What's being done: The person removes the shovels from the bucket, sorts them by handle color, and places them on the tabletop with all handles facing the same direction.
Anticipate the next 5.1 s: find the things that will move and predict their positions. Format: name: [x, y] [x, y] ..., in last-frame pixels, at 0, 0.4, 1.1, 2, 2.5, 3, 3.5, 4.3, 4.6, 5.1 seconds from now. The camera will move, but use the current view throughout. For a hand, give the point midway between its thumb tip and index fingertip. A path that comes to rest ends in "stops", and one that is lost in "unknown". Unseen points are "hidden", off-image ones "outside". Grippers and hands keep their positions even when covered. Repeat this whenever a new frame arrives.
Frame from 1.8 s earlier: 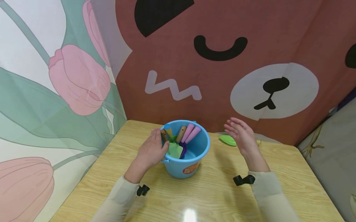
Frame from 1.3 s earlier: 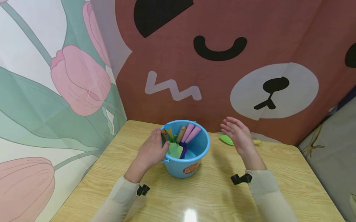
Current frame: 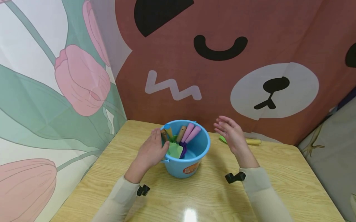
right hand: [220, 119] [218, 120] [215, 120] [210, 122] [208, 123] [207, 124] [205, 125] [201, 126] [200, 127] [198, 128]

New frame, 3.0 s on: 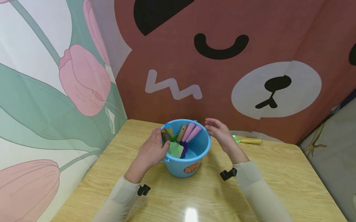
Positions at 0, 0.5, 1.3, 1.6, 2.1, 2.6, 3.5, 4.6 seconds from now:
purple shovel with pink handle: [189, 140] [189, 140] [189, 140] [189, 140] [188, 140] [189, 140] [198, 138] [201, 132]
right hand: [207, 123] [206, 124] [202, 126] [200, 126] [199, 127] [199, 128] [201, 123] [208, 112]

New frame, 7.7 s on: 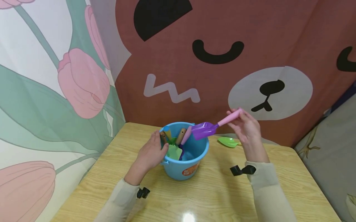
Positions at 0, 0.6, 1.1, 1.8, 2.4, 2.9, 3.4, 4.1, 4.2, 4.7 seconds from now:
purple shovel with pink handle: [218, 125] [223, 126] [229, 128] [237, 133] [242, 140] [245, 146] [246, 148] [247, 152] [246, 152] hidden
right hand: [241, 109] [247, 112] [254, 114] [262, 121] [268, 130] [271, 139] [272, 143] [272, 147] [272, 147] unknown

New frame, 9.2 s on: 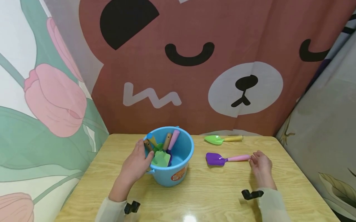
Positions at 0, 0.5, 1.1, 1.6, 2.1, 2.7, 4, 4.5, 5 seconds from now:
right hand: [261, 152] [260, 143] [243, 131] [239, 128] [233, 124] [222, 121] [202, 119] [191, 122] [183, 127]

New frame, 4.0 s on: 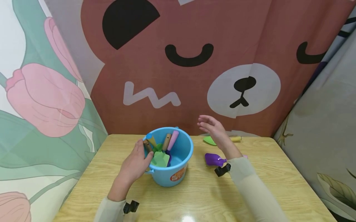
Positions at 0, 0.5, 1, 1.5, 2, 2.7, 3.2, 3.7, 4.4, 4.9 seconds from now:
purple shovel with pink handle: [169, 149] [169, 149] [169, 149] [169, 149] [169, 149] [169, 149] [169, 150] [171, 149] [177, 143] [180, 139]
right hand: [201, 120] [190, 122] [182, 127] [179, 130] [178, 132] [176, 133] [176, 134] [177, 133] [178, 127] [179, 120]

